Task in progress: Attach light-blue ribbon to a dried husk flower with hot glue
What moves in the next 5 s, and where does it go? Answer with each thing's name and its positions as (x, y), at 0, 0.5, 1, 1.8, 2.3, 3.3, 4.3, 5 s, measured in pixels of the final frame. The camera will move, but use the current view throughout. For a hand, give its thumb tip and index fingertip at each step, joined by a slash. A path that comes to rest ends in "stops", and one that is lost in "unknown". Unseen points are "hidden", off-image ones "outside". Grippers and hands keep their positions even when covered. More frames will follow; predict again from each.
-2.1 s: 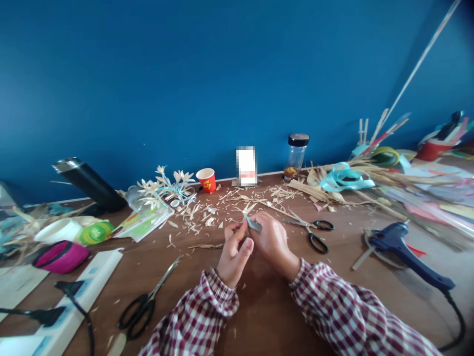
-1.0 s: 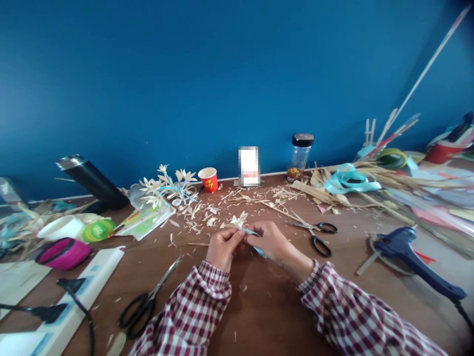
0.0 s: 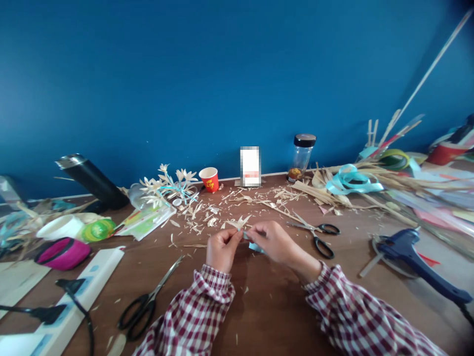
dried husk flower: (239, 224) (241, 226) (239, 228) (239, 228) (238, 229) (234, 221) (211, 214) (246, 222)
light-blue ribbon strip: (255, 245) (256, 246) (258, 247) (258, 247) (258, 249) (253, 230) (247, 218) (268, 219)
left hand: (244, 232)/(245, 234) (247, 233)/(245, 241) (248, 236)/(245, 241) (248, 238)/(243, 241) (246, 238)/(239, 242) (240, 232)/(237, 230) (220, 222)/(216, 222) (250, 235)/(250, 233)
right hand: (249, 234)/(252, 244) (250, 234)/(254, 244) (250, 235)/(254, 246) (250, 234)/(250, 244) (247, 236)/(251, 245) (260, 226)/(260, 232) (283, 214)/(278, 212) (250, 226)/(253, 237)

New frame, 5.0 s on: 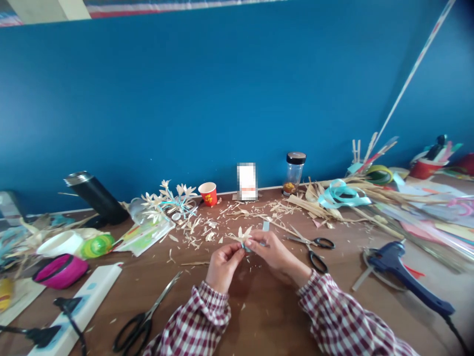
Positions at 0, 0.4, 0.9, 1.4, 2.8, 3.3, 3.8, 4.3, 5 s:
dried husk flower: (242, 236) (243, 238) (243, 238) (245, 236) (240, 236) (242, 238) (241, 241) (235, 240) (235, 248)
light-blue ribbon strip: (263, 233) (267, 228) (267, 228) (267, 228) (251, 270) (254, 275) (256, 277) (263, 273) (267, 254)
left hand: (246, 249)/(247, 247) (245, 250)/(247, 248) (246, 248)/(248, 248) (247, 247)/(247, 245) (242, 246)/(241, 245) (244, 246)/(242, 245) (244, 248)/(242, 251) (240, 244)/(236, 249) (239, 254)/(232, 248)
right hand: (246, 240)/(249, 251) (245, 246)/(245, 251) (243, 244)/(244, 248) (245, 243)/(244, 246) (241, 243)/(241, 248) (247, 244)/(247, 251) (244, 250)/(250, 258) (249, 245)/(251, 252) (293, 256)/(291, 254)

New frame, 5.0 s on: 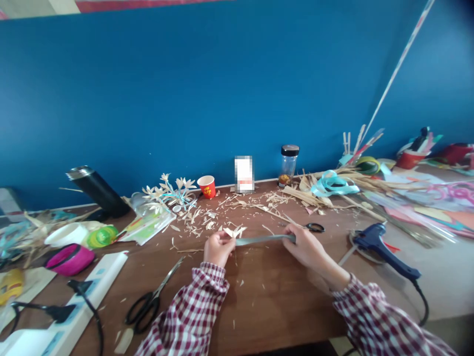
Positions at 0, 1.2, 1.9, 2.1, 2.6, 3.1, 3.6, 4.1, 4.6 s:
dried husk flower: (234, 233) (235, 240) (237, 239) (237, 241) (240, 241) (242, 240) stops
light-blue ribbon strip: (263, 238) (254, 239) (278, 235) (278, 236) (261, 242) (267, 244) (272, 245) stops
left hand: (238, 239)/(231, 235) (235, 247)/(225, 229) (234, 262)/(244, 254) (240, 261)/(246, 256) (241, 265)/(249, 252) (252, 267)/(250, 254) (259, 271)/(259, 259) (237, 255)/(238, 255) (213, 262)/(215, 264)
right hand: (287, 239)/(285, 237) (277, 235)/(266, 230) (258, 253)/(249, 249) (259, 257)/(249, 252) (272, 249)/(263, 245) (289, 238)/(283, 240) (297, 250)/(290, 243) (295, 272)/(284, 262) (330, 301)/(319, 299)

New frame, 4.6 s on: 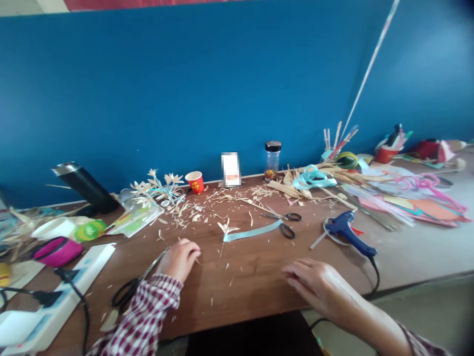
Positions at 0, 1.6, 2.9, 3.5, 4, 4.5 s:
blue hot glue gun: (344, 228) (365, 207) (285, 231) (272, 233) (250, 234) (242, 233)
left hand: (196, 250)/(198, 252) (207, 250)/(211, 245) (189, 251)/(198, 239) (190, 349)/outside (211, 264)/(220, 265) (221, 259)/(227, 257)
right hand: (293, 277)/(285, 276) (371, 214)/(370, 221) (292, 238)/(297, 258) (281, 240)/(282, 257) (259, 239)/(263, 255) (249, 236)/(252, 250)

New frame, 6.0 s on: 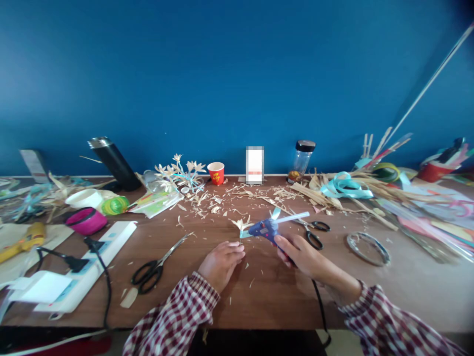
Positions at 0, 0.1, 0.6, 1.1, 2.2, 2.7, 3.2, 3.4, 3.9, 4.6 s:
blue hot glue gun: (267, 230) (268, 230) (263, 227) (267, 231) (265, 229) (265, 228) (266, 229) (264, 231) (264, 231) (317, 234)
right hand: (275, 236)/(281, 252) (275, 236)/(282, 251) (270, 232)/(275, 249) (274, 236)/(283, 254) (271, 235)/(275, 252) (271, 234)/(274, 250) (272, 234)/(275, 250) (270, 236)/(274, 253) (271, 237)/(276, 254) (328, 248)/(327, 232)

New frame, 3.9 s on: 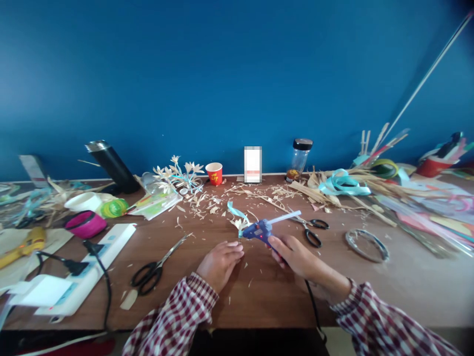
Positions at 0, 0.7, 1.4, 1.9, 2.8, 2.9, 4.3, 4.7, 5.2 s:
dried husk flower: (238, 224) (240, 225) (240, 225) (238, 223) (235, 218) (237, 216) hidden (233, 213) (233, 213)
light-blue ribbon strip: (238, 213) (238, 213) (238, 213) (242, 212) (244, 212) (246, 210) (257, 198) (253, 203) (250, 197)
blue hot glue gun: (262, 230) (315, 232) (375, 243) stops
left hand: (238, 256)/(246, 254) (237, 256)/(245, 253) (238, 253)/(247, 248) (237, 246)/(241, 243) (244, 222)/(238, 230) (244, 220)/(239, 225) unknown
right hand: (269, 236)/(275, 252) (327, 246)/(325, 230) (300, 235)/(299, 229) (252, 226)/(249, 219) (249, 221)/(249, 223) (249, 218)/(250, 222) (250, 217)/(250, 220) (263, 210)/(265, 207) (247, 221)/(246, 222)

